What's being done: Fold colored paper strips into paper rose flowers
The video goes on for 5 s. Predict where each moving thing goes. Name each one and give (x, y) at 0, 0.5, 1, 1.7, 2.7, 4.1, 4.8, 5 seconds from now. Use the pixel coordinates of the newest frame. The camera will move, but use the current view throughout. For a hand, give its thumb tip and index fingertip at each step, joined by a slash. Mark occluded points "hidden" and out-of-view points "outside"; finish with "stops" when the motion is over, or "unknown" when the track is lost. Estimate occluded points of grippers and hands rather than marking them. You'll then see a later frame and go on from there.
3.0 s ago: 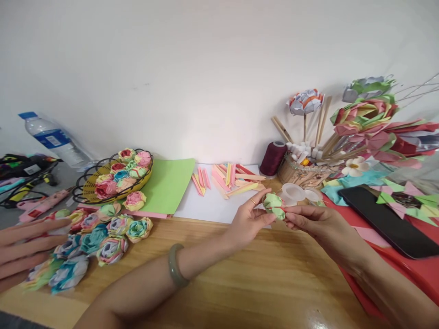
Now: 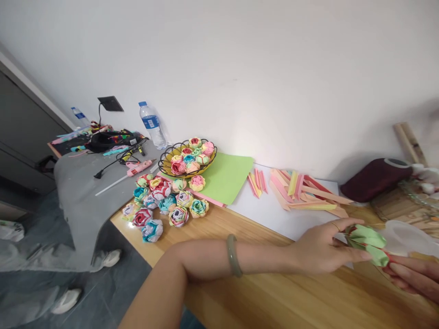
green and red paper rose: (368, 245) (376, 251) (385, 255) (382, 253) (378, 249) (391, 254) (391, 251) (391, 250)
left hand: (382, 262)/(367, 223) (388, 268)/(377, 230) (410, 274)/(386, 232) (395, 271)/(383, 234) (391, 259)/(381, 230) (368, 236)/(397, 242) (387, 253)/(391, 231) (386, 253)/(389, 231)

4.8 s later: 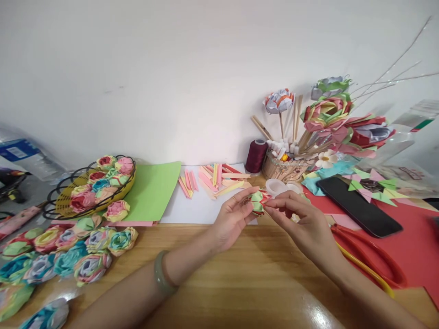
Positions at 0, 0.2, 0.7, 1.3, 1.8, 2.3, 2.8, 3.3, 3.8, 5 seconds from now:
green and red paper rose: (259, 202) (258, 201) (261, 206) (262, 205) (259, 204) (260, 204) (262, 207) (262, 206) (263, 208) (251, 196)
left hand: (255, 205)/(257, 188) (255, 205)/(256, 189) (260, 208)/(260, 192) (259, 208)/(260, 193) (257, 206)/(257, 190) (258, 208)/(258, 192) (260, 210)/(259, 194) (260, 210)/(259, 195) (261, 211)/(260, 196) (247, 198)/(245, 181)
right hand: (268, 207)/(264, 207) (266, 209)/(262, 211) (270, 211)/(266, 215) (273, 210)/(266, 214) (269, 207)/(265, 216) (271, 210)/(265, 211) (266, 210)/(267, 217) (267, 213)/(264, 216) (265, 213)/(266, 218) (264, 218)/(254, 196)

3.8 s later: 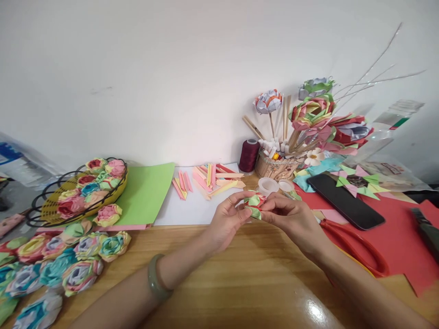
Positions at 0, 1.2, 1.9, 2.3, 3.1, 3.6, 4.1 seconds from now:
green and red paper rose: (255, 207) (243, 195) (247, 200) (251, 204) stops
left hand: (252, 209)/(252, 194) (240, 196)/(238, 181) (234, 191)/(247, 184) (244, 198)/(251, 186) (253, 209)/(254, 189) stops
right hand: (257, 210)/(258, 215) (256, 216)/(246, 194) (270, 208)/(259, 198) (261, 211)/(254, 207) (261, 207)/(260, 213) (264, 209)/(259, 211) (266, 211)/(260, 215)

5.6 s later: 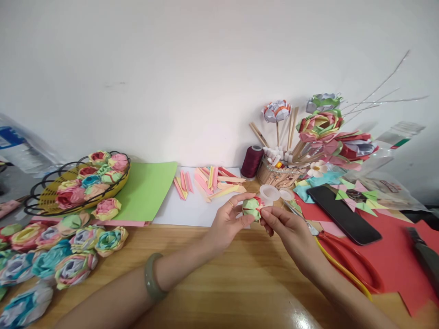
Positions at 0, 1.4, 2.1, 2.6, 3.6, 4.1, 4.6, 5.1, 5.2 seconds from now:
left hand: (256, 217)/(254, 197) (258, 221)/(258, 201) (257, 219)/(256, 200) (259, 223)/(258, 202) (261, 228)/(260, 205) (255, 214)/(255, 193) (250, 210)/(253, 194) (247, 207)/(246, 192) (246, 206)/(245, 191)
right hand: (260, 210)/(260, 226) (260, 218)/(261, 226) (261, 215)/(261, 225) (260, 220)/(260, 225) (259, 225)/(266, 227) (260, 218)/(259, 220) (263, 214)/(262, 216) (263, 223)/(254, 211) (264, 224)/(253, 209)

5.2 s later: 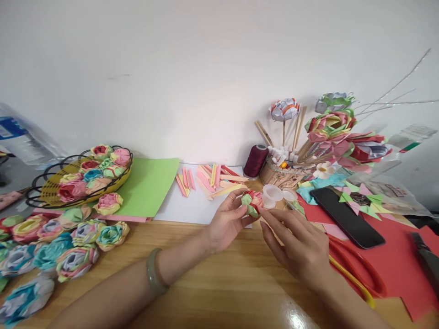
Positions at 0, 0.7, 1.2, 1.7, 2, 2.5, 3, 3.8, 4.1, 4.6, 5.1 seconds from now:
green and red paper rose: (252, 204) (262, 216) (258, 215) (255, 209) (254, 208) (255, 209) (255, 211) (253, 211) (252, 210) (253, 212) (255, 214)
left hand: (250, 205)/(249, 191) (248, 202)/(264, 199) (244, 196)/(268, 210) (253, 204)/(257, 189) (253, 205)/(256, 192) (263, 218)/(260, 195) (262, 217)/(261, 196) (261, 214)/(259, 195) (258, 213)/(256, 195) (261, 215)/(259, 199) (262, 217)/(261, 199)
right hand: (268, 224)/(257, 209) (252, 226)/(267, 193) (257, 227)/(261, 200) (266, 213)/(262, 211) (265, 217)/(262, 216) (268, 216)/(264, 220) (269, 217)/(264, 217) (264, 216)/(260, 218) (265, 212)/(263, 226) (267, 218)/(259, 219) (269, 219)/(262, 223)

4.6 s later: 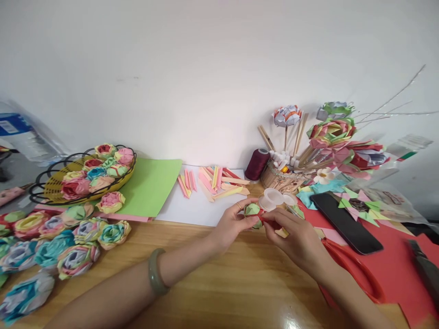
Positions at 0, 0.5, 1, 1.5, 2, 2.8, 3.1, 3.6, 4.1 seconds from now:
left hand: (262, 218)/(260, 202) (264, 220)/(262, 202) (264, 220)/(262, 202) (263, 218)/(260, 199) (260, 215)/(254, 195) stops

